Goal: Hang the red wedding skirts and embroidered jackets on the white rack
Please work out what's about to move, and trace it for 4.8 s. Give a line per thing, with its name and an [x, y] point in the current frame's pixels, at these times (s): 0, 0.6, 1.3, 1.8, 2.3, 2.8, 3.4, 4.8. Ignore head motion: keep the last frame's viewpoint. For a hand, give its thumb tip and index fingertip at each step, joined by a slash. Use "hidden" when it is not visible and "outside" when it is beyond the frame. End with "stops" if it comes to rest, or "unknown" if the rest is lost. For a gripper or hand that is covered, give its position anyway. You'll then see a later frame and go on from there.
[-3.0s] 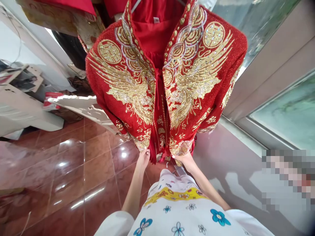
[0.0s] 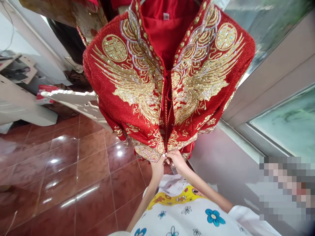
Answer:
right hand: [165, 155]/[166, 160] [165, 155]/[166, 161] [171, 157]/[176, 163] [175, 156]/[177, 154] [174, 157]/[175, 151] [173, 156]/[175, 153] [170, 153]/[172, 153] [165, 148]/[167, 153]

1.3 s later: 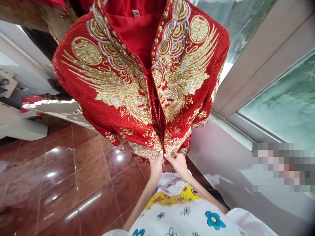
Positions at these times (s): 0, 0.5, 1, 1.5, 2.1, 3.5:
right hand: [166, 155]/[172, 160] [170, 153]/[171, 151] [168, 154]/[169, 149] [168, 153]/[170, 150] [164, 151]/[167, 150] [160, 147]/[161, 152]

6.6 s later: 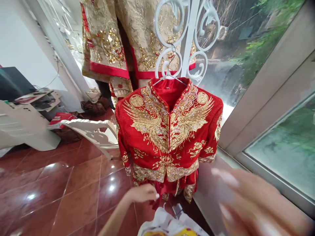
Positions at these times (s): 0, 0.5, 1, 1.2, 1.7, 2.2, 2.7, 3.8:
red jacket with gold embroidery: [168, 136] [169, 138] [167, 140] [166, 140] [170, 138] [169, 164] [167, 138] [166, 137]
red pleated wedding skirt: [167, 190] [167, 190] [167, 198] [168, 192] [169, 193] [169, 210] [166, 193] [157, 137]
white wire hanger: [168, 78] [168, 78] [168, 79] [167, 80] [180, 70] [175, 106] [169, 78] [169, 78]
left hand: [159, 191]/[157, 195] [133, 109]/[131, 98] [128, 100]/[127, 105] [127, 103]/[126, 108] [128, 95]/[118, 105] [126, 128]/[118, 137] [129, 95]/[125, 103] [169, 115]/[160, 115]

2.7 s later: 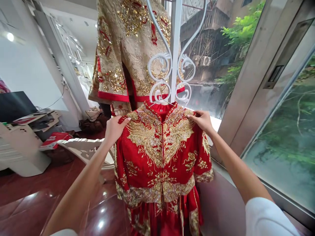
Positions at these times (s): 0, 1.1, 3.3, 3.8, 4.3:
red jacket with gold embroidery: [162, 154] [162, 153] [199, 182] outside hidden
red pleated wedding skirt: [163, 216] [154, 153] stops
white wire hanger: [161, 102] [156, 107] stops
left hand: [128, 117]/[124, 123] [163, 132]/[155, 132] unknown
right hand: [188, 114]/[191, 116] [166, 183]/[167, 193] [204, 161]/[200, 160] unknown

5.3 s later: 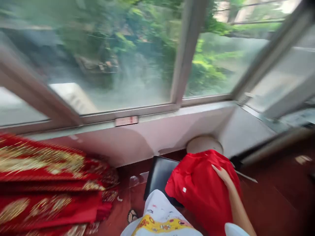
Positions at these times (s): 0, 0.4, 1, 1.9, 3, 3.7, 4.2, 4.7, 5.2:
red pleated wedding skirt: [52, 187] [52, 187] outside outside outside outside outside outside outside
right hand: [212, 161]/[214, 164] [125, 151]/[131, 145] unknown

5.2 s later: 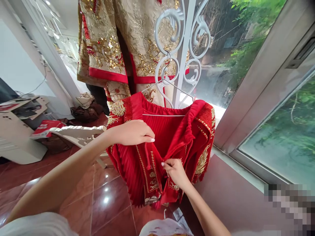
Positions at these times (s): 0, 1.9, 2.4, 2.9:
red pleated wedding skirt: [160, 152] [158, 150] [157, 156] [152, 173]
left hand: [154, 138]/[150, 144] [103, 101]/[107, 101] [103, 115]/[108, 116] [106, 142]/[111, 142]
right hand: [162, 162]/[168, 171] [223, 109]/[213, 113] [220, 118]/[213, 122] [226, 152]/[214, 147]

